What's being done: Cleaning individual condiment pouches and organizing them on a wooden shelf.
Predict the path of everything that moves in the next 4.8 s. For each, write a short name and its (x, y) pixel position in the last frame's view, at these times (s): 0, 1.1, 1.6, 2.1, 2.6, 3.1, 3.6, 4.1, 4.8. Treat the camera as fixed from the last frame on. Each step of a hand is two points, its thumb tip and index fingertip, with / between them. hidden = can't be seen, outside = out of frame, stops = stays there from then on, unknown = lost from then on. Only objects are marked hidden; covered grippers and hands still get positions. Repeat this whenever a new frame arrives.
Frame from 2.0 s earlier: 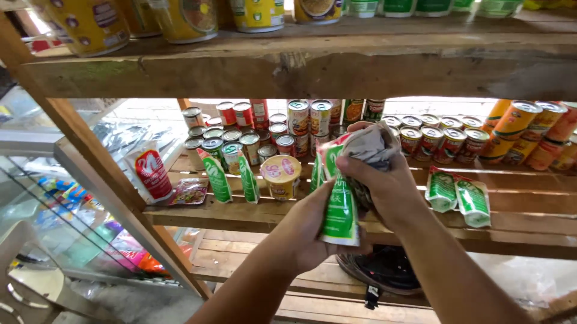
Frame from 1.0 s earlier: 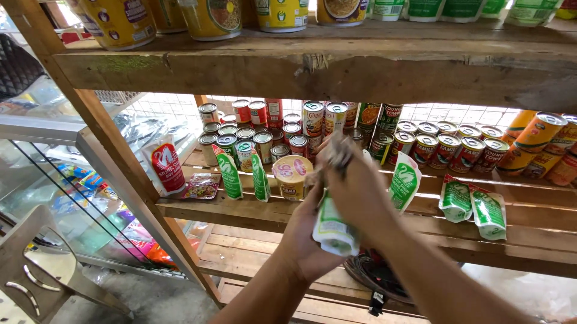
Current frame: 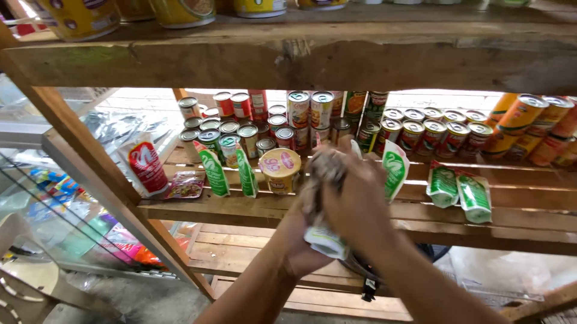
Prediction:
gray cleaning rag: (325, 176) (453, 202) (544, 218) (538, 241) (479, 180) (415, 214) (488, 164) (458, 205) (410, 275)
green and white vinegar pouch: (326, 234) (440, 236) (461, 198) (498, 186) (475, 228) (453, 188) (420, 199) (454, 209) (417, 207)
green and white vinegar pouch: (442, 184) (459, 175) (456, 172) stops
left hand: (314, 176)/(352, 180) (444, 226)/(444, 227) (460, 199)/(455, 195) (500, 166)/(521, 185) (474, 178)/(510, 189) (413, 170)/(451, 183) (415, 169)/(443, 182) (436, 164)/(444, 156) (420, 155)/(425, 166)
right hand: (325, 182)/(327, 155) (452, 194)/(464, 171) (557, 204)/(556, 208) (550, 207)/(556, 198) (498, 168)/(519, 154) (429, 217)/(426, 195) (495, 162)/(496, 150) (473, 172)/(456, 177) (411, 200)/(403, 206)

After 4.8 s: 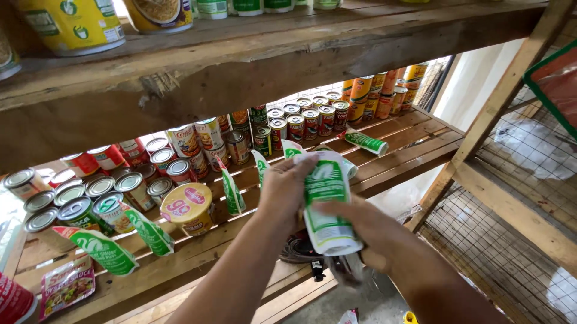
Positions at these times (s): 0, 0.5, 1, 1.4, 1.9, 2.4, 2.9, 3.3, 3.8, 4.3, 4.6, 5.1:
gray cleaning rag: (346, 267) (369, 224) (398, 170) (343, 193) (381, 126) (335, 175) (360, 168) (350, 193) (334, 206) (349, 179) (370, 154) (352, 168)
green and white vinegar pouch: (328, 202) (340, 208) (354, 228) (353, 223) (347, 201) (331, 191) (351, 203) (347, 217) (365, 176) (351, 215) (374, 216) (354, 222)
left hand: (313, 156)/(320, 164) (330, 181)/(346, 194) (354, 195)/(377, 191) (341, 178)/(372, 180) (345, 183)/(371, 182) (315, 167)/(335, 163) (339, 160)/(359, 163) (333, 172)/(353, 171) (338, 166)/(356, 164) (340, 174)/(366, 171) (360, 180)/(384, 189) (347, 176)/(371, 178)
right hand: (322, 200)/(317, 206) (340, 208)/(339, 241) (412, 156)/(393, 128) (355, 198)/(332, 180) (372, 124)/(380, 115) (328, 178)/(321, 165) (348, 171)/(350, 161) (337, 201)/(339, 197) (338, 202)/(341, 184) (336, 187)/(342, 177) (361, 152)/(373, 151) (343, 166)/(355, 162)

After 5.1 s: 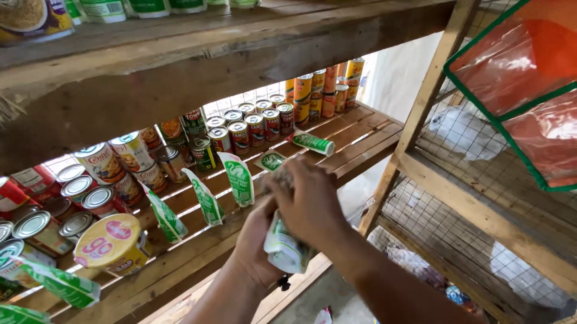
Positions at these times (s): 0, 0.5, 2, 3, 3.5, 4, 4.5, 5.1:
gray cleaning rag: (279, 183) hidden hidden (400, 150) (364, 153) (371, 204) (360, 217) (335, 176)
green and white vinegar pouch: (287, 241) (274, 233) (293, 206) (330, 173) (344, 210) (350, 193) (326, 203) (339, 238)
green and white vinegar pouch: (272, 161) (272, 161) (304, 168) (277, 180) stops
left hand: (276, 191)/(301, 191) (273, 190)/(291, 189) (287, 194)/(285, 185) (328, 158)/(350, 156) (331, 172)/(361, 174) (327, 173)/(339, 168) (317, 182)/(340, 182) (330, 200)/(358, 207)
right hand: (269, 182)/(283, 175) (272, 194)/(278, 181) (309, 165)/(307, 156) (382, 154)/(375, 152) (362, 146)/(354, 142) (358, 181)/(357, 177) (365, 179)/(361, 169) (330, 173)/(329, 169)

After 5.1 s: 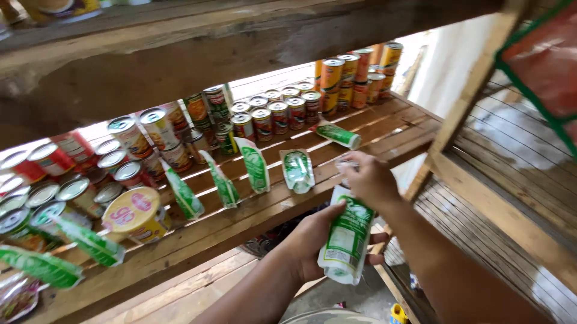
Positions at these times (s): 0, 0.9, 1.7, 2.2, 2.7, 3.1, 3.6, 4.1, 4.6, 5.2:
gray cleaning rag: (347, 169) (345, 149) (353, 157) (365, 162) (339, 235) (255, 214) (310, 190) (309, 158) (338, 149) (319, 191)
green and white vinegar pouch: (346, 236) (314, 161) stops
green and white vinegar pouch: (337, 134) (337, 134) (330, 141) (339, 150) (294, 174) (294, 185) (245, 243) (260, 263) (259, 256) (250, 255)
left hand: (336, 195)/(368, 204) (316, 176)/(314, 172) (316, 210)/(324, 212) (311, 206)/(320, 212) (293, 167)/(332, 175) (260, 187)/(301, 197) (251, 201)/(284, 219) (266, 210)/(297, 227) (275, 229)/(324, 245) (249, 222)/(265, 205)
right hand: (341, 166)/(342, 161) (334, 145)/(339, 139) (345, 149)/(348, 146) (364, 141)/(366, 144) (327, 212)/(324, 208) (260, 221)/(245, 201) (292, 167)/(290, 157) (305, 149)/(310, 159) (357, 117)/(328, 127) (299, 184)/(301, 181)

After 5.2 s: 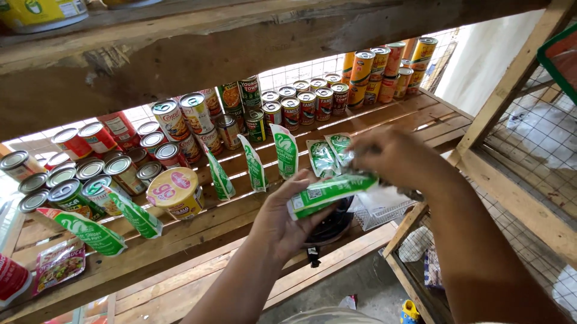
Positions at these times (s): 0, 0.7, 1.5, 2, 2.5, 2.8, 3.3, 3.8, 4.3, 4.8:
gray cleaning rag: (370, 162) (375, 169) (328, 180) (402, 141) (401, 158) (429, 156) (436, 152) (404, 172) (445, 165) hidden
green and white vinegar pouch: (332, 193) (338, 180) (346, 170) (385, 187) (414, 200) (429, 197) (433, 183) (411, 185) (436, 180) (431, 183)
left hand: (310, 182)/(319, 173) (327, 185)/(317, 158) (323, 155)/(355, 155) (364, 152)/(396, 155) (391, 167)/(421, 167) (410, 166)/(437, 164) (411, 159)/(438, 154) (389, 167)/(413, 163) (406, 159)/(432, 157) (415, 159)/(409, 152)
right hand: (353, 154)/(352, 153) (358, 140)/(362, 139) (327, 182)/(325, 168) (381, 146)/(389, 138) (393, 156)/(396, 158) (420, 157)/(417, 155) (427, 156)/(427, 155) (398, 175)/(395, 173) (430, 147)/(425, 148) (422, 155)/(405, 159)

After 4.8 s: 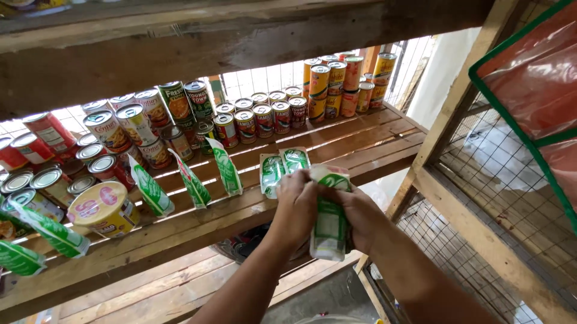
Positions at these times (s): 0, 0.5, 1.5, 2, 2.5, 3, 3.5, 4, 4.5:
gray cleaning rag: hidden hidden (326, 191) (310, 184) outside outside outside outside outside
green and white vinegar pouch: (330, 213) (315, 216) (326, 158) (313, 145) stops
left hand: (318, 186)/(318, 176) (295, 166)/(307, 172) (307, 193)/(313, 195) (279, 138)/(286, 154) outside outside outside outside outside
right hand: (328, 181)/(317, 184) (300, 195)/(300, 200) (318, 158)/(316, 174) (286, 153)/(284, 163) outside outside outside outside outside

